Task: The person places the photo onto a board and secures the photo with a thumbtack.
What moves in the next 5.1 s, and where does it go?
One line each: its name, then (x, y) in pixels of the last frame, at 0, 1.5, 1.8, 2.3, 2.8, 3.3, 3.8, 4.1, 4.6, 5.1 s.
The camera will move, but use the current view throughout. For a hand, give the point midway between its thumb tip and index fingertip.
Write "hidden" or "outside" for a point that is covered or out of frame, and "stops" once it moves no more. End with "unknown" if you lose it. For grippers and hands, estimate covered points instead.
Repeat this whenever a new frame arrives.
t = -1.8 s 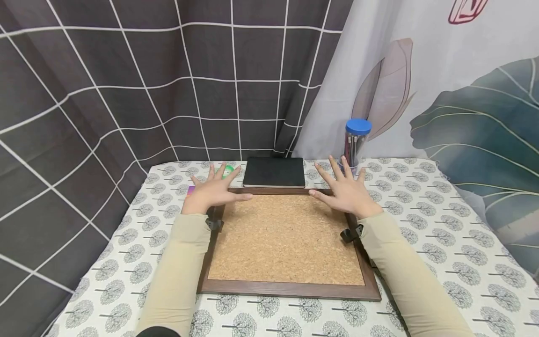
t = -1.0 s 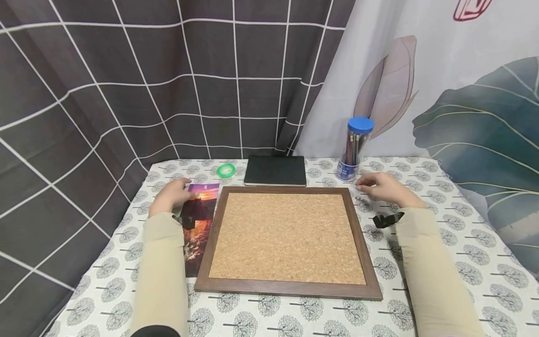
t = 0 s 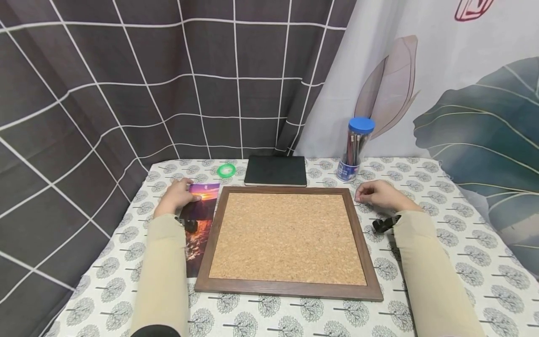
purple sunset photo: (202, 200) (225, 174) (245, 191) (249, 210) (249, 217) stops
small clear thumbtack: (356, 199) (320, 180) (291, 180) (258, 184) (256, 198) stops
left hand: (198, 190) (215, 157) (237, 171) (247, 192) (246, 201) stops
right hand: (362, 199) (324, 180) (295, 179) (262, 183) (258, 196) stops

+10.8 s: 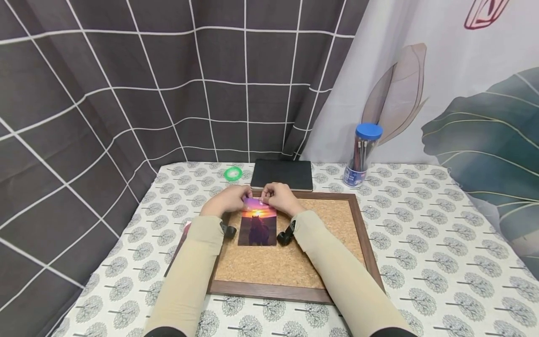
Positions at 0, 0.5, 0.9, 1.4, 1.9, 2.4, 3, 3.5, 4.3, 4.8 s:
red autumn forest photo: (180, 243) (180, 243) (180, 243) (180, 243) (194, 250) (194, 250) (189, 243) (228, 209) (295, 214) (300, 219)
left hand: (252, 204) (251, 205) (242, 191) (196, 217) (201, 232) (202, 234) (194, 222) (223, 192) (290, 197) (295, 203)
right hand: (265, 199) (265, 200) (265, 200) (265, 200) (265, 200) (265, 200) (266, 197) (317, 187) (375, 201) (371, 206)

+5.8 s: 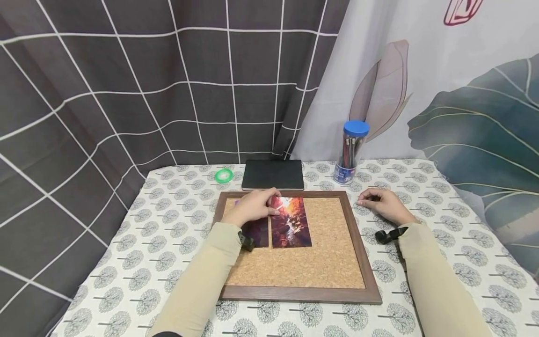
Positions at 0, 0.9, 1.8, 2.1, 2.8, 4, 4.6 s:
small clear thumbtack: (359, 203) (301, 196) (290, 204) stops
right hand: (363, 202) (305, 196) (293, 203) stops

